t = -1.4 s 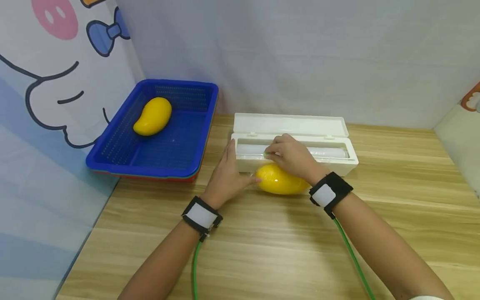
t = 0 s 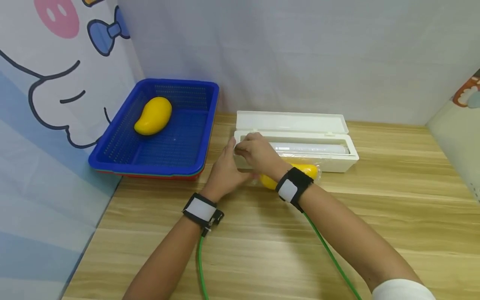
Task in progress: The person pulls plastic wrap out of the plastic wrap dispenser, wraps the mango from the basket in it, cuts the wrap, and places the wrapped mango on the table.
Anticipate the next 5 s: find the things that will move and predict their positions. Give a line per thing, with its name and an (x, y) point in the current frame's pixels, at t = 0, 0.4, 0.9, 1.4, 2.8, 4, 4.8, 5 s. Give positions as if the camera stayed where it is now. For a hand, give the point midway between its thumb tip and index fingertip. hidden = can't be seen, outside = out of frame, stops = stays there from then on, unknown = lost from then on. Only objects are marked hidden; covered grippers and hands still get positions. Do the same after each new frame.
yellow mango: (289, 176) (289, 176) (287, 177) (287, 191) (297, 168) (306, 170) (304, 176) (298, 172)
clear plastic wrap sheet: (300, 168) (300, 168) (300, 177) (312, 194) (379, 190) (384, 179) (376, 186) (374, 181)
left hand: (243, 154) (244, 153) (257, 166) (251, 170) (262, 145) (283, 156) (285, 169) (278, 165)
right hand: (234, 151) (241, 147) (288, 178) (287, 189) (311, 152) (317, 151) (331, 143) (328, 147)

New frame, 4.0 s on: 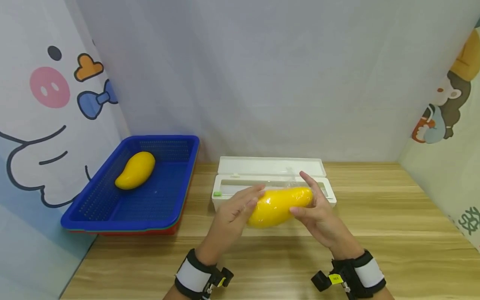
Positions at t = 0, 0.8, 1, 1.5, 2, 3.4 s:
yellow mango: (278, 206) (277, 213) (270, 209) (262, 204) (261, 202) (270, 189)
clear plastic wrap sheet: (280, 203) (279, 209) (274, 206) (267, 203) (265, 200) (273, 187)
left hand: (256, 194) (260, 207) (253, 204) (243, 200) (242, 198) (246, 187)
right hand: (290, 187) (302, 178) (300, 182) (297, 190) (301, 188) unknown

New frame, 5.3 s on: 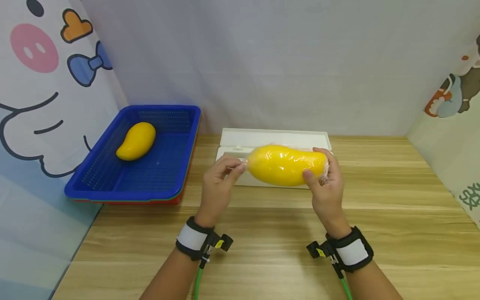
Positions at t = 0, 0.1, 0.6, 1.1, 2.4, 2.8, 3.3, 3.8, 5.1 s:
yellow mango: (287, 165) (283, 168) (296, 158) (289, 158) (282, 169) (273, 177) (269, 177) (268, 177) (270, 189)
clear plastic wrap sheet: (285, 165) (282, 168) (296, 158) (289, 158) (283, 169) (273, 176) (269, 176) (268, 177) (270, 189)
right hand: (300, 158) (296, 161) (311, 155) (306, 157) (298, 166) (290, 171) (278, 177) (294, 165) (271, 178)

